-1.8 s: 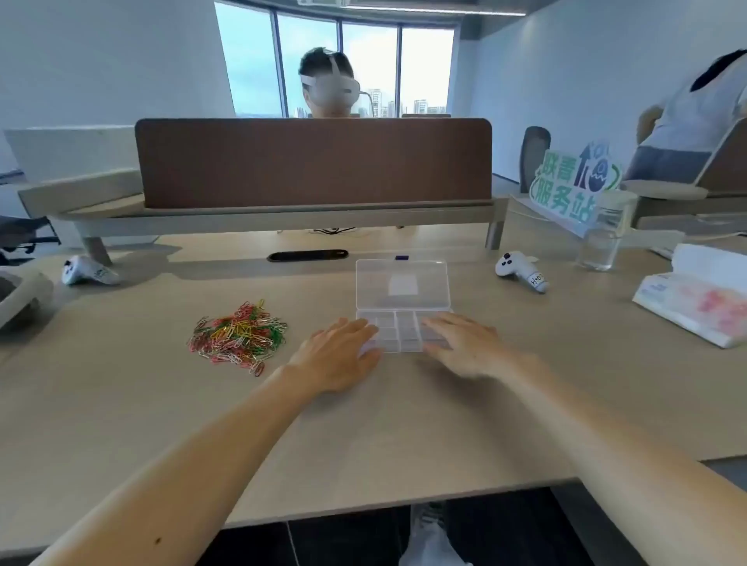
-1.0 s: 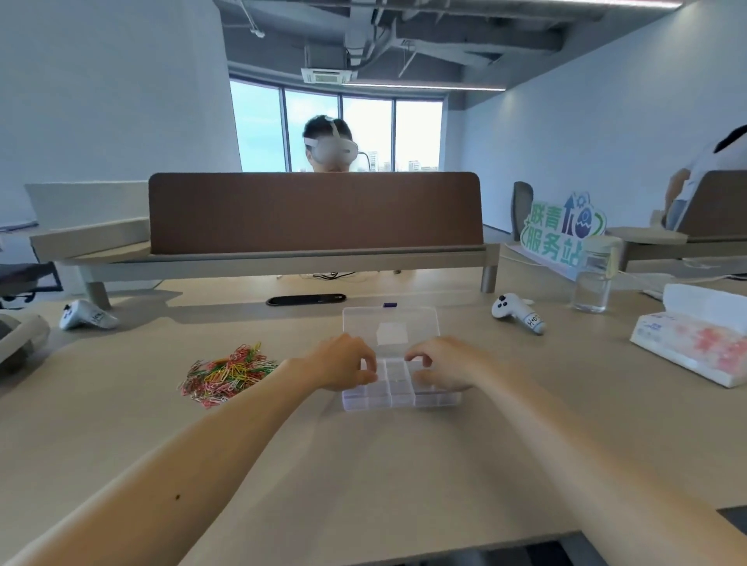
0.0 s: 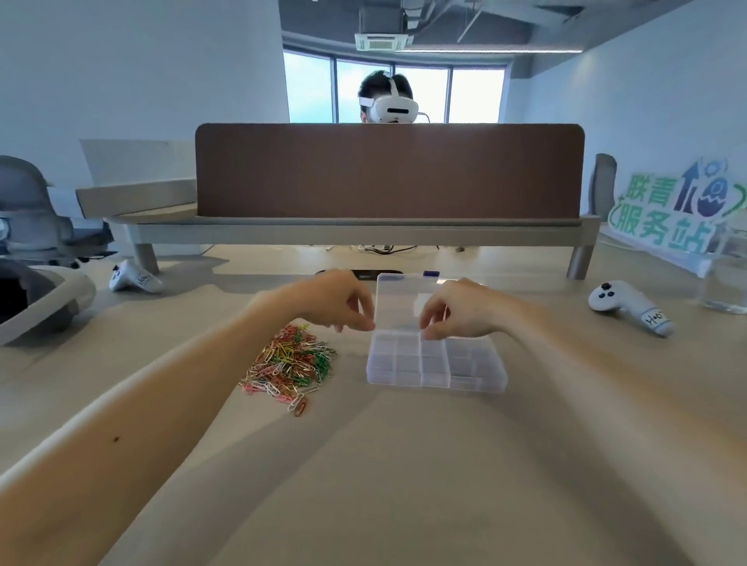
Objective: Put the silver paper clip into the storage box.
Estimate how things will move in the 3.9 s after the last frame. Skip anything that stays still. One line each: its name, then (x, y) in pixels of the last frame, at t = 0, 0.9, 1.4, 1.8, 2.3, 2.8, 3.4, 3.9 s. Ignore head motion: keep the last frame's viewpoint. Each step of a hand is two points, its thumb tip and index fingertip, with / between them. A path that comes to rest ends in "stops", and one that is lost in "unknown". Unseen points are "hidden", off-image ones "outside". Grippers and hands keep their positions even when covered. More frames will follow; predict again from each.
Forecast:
silver paper clip: hidden hidden hidden hidden hidden hidden (320, 343) (331, 328)
left hand: (374, 324)/(372, 320) (311, 338)/(313, 340) (302, 344)/(305, 342) (303, 345)/(307, 346) (299, 334)/(310, 331) (292, 327)/(305, 330) (297, 318)/(301, 324) (310, 321)/(318, 322)
right hand: (420, 332)/(419, 329) (322, 340)/(321, 332) (325, 336)/(325, 333) (326, 335)/(324, 333) (338, 328)/(330, 328) (320, 342)/(322, 341) (320, 339)/(321, 340) (340, 326)/(337, 329)

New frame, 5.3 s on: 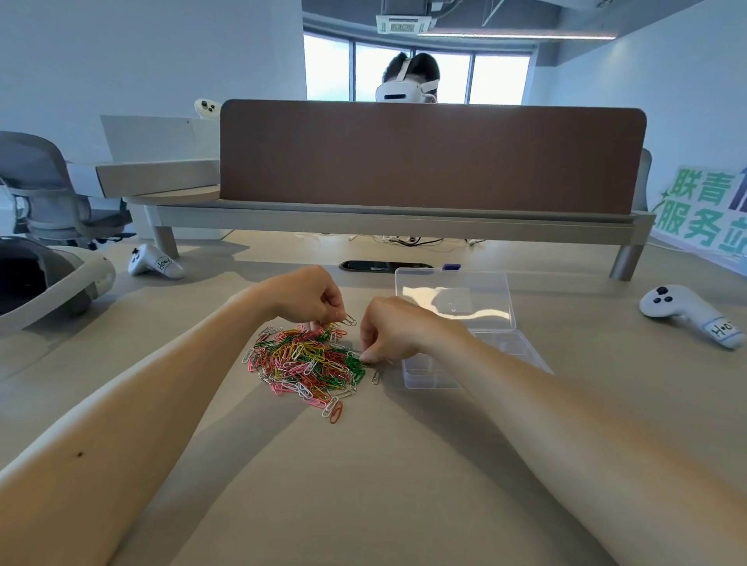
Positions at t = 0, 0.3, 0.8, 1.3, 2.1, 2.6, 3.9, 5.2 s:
silver paper clip: (348, 320) (349, 317) (349, 318) (350, 317) (423, 327) hidden hidden hidden
silver paper clip: hidden hidden hidden (365, 348) (431, 330) hidden hidden hidden
silver paper clip: (376, 377) (376, 377) (376, 377) (376, 377) (376, 377) (376, 377) (423, 329) hidden
left hand: (342, 313)/(339, 320) (341, 312)/(337, 319) (341, 312)/(339, 319) (344, 311)/(341, 318) (420, 320)/(418, 322) (388, 315)/(393, 312) (375, 338)/(375, 342) (328, 346)/(337, 344)
right hand: (358, 356)/(364, 356) (368, 341)/(366, 342) (358, 354)/(372, 350) (372, 343)/(374, 351) (435, 324)/(426, 321) (412, 332)/(405, 327) (427, 326)/(424, 326) (361, 352)/(348, 343)

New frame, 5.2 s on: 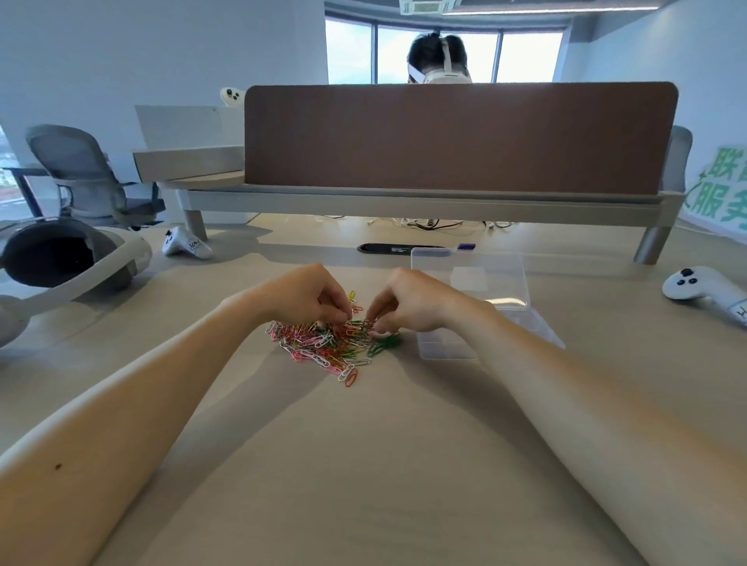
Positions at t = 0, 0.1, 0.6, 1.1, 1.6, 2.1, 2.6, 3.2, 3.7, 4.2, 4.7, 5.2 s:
silver paper clip: hidden hidden hidden hidden hidden hidden hidden hidden hidden (382, 327) (400, 308) (428, 304)
left hand: (345, 320)/(353, 318) (346, 320)/(355, 317) (367, 327)/(370, 320) (366, 317)/(368, 320) (370, 316)/(372, 319) (366, 314)/(369, 317) (368, 328)/(368, 326) (363, 341)/(369, 335) (356, 325)/(362, 323) (371, 343)/(372, 339) (368, 332)/(366, 335) (395, 303)/(397, 305)
right hand: (375, 326)/(364, 318) (378, 325)/(367, 319) (384, 318)/(375, 316) (382, 321)/(374, 316) (371, 317)/(369, 314) (383, 305)/(381, 304) (386, 306)/(384, 303) (382, 336)/(377, 332) (376, 331)/(376, 329) (384, 326)/(384, 326) (403, 307)/(401, 309) (437, 303)/(436, 308)

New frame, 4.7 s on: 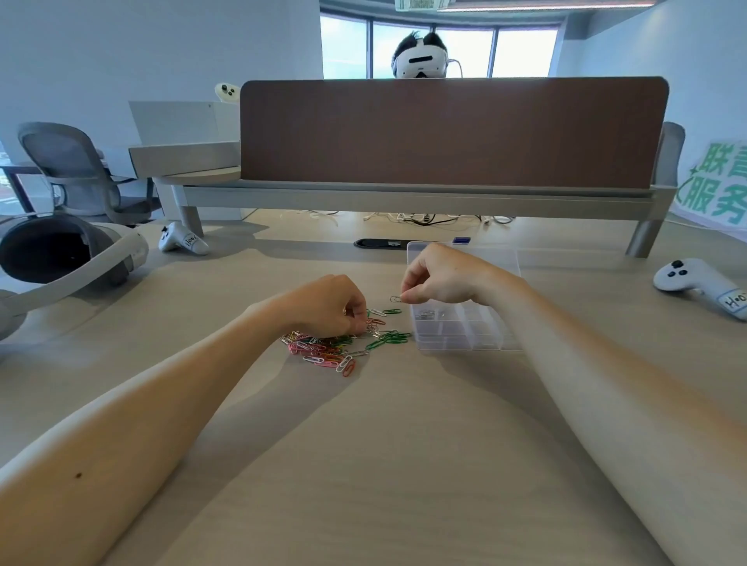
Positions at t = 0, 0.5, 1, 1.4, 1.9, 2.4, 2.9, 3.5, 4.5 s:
silver paper clip: (397, 299) (424, 295) hidden hidden hidden hidden hidden hidden hidden
silver paper clip: hidden (398, 293) (435, 301) hidden hidden hidden hidden hidden hidden
silver paper clip: hidden hidden hidden hidden hidden hidden (358, 355) (367, 341) (387, 301)
left hand: (365, 323)/(364, 326) (392, 294)/(394, 296) (426, 289)/(432, 286) (381, 334)/(389, 330) (389, 301)/(391, 302) (407, 299)/(407, 295) (342, 340)/(345, 338) (344, 331)/(344, 333) (350, 310)/(354, 311)
right hand: (400, 298)/(398, 300) (433, 293)/(432, 299) (447, 294)/(439, 291) (439, 301)/(438, 302) (446, 302)/(440, 302) (442, 304)/(436, 302) (362, 354)/(365, 348) (367, 334)/(368, 336) (393, 299)/(384, 298)

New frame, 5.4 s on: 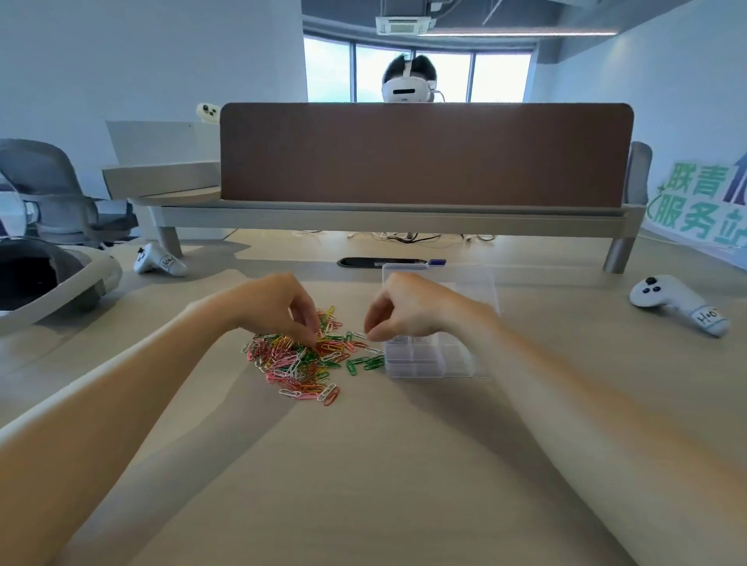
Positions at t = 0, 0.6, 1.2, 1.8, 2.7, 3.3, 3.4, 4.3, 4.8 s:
left hand: (319, 341)/(321, 335) (308, 364)/(308, 361) (313, 336)/(318, 331) (301, 349)/(311, 345) (312, 370)/(316, 365) (328, 336)/(329, 331) (343, 323)/(346, 316) (317, 383)/(317, 374) (298, 376)/(307, 369)
right hand: (368, 335)/(363, 331) (327, 366)/(326, 359) (325, 340)/(323, 340) (317, 370)/(315, 367) (324, 367)/(321, 365) (325, 333)/(333, 339) (346, 319)/(351, 327) (337, 366)/(337, 361) (331, 368)/(328, 373)

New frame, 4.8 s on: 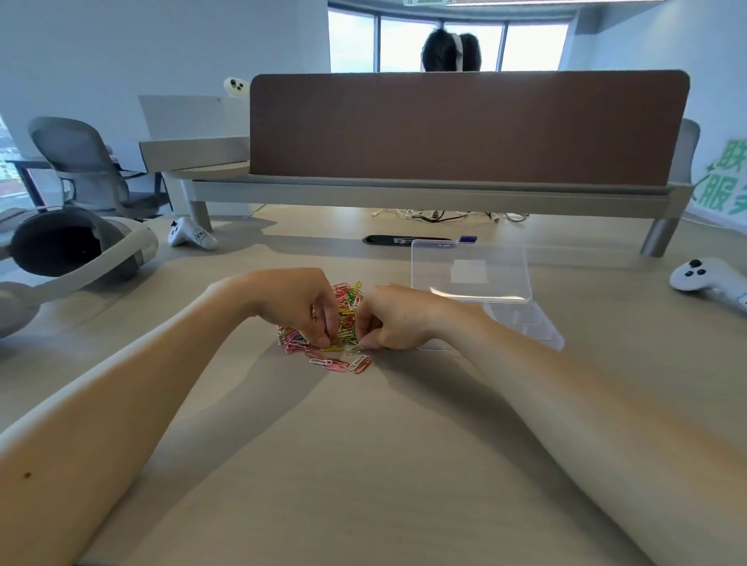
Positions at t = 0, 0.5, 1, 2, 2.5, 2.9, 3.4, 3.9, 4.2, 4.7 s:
silver paper clip: hidden hidden hidden (385, 348) (385, 348) (385, 347) (382, 350) (389, 318) (430, 296) (446, 304)
silver paper clip: hidden hidden hidden hidden hidden hidden hidden (353, 314) (396, 292) (437, 301)
left hand: (329, 345)/(338, 339) (330, 349)/(338, 339) (338, 346)/(337, 346) (345, 322)/(356, 325) (346, 320)/(356, 319) (355, 335)/(354, 330) (349, 320)/(347, 323) (346, 316)/(356, 311) (389, 292)/(395, 288) (434, 291)/(443, 288)
right hand: (361, 339)/(358, 343) (369, 334)/(369, 337) (368, 346)/(370, 346) (373, 332)/(375, 331) (380, 319)/(381, 327) (387, 337)/(390, 338) (379, 349)/(388, 346) (389, 319)/(393, 322) (436, 304)/(439, 309) (451, 301)/(447, 300)

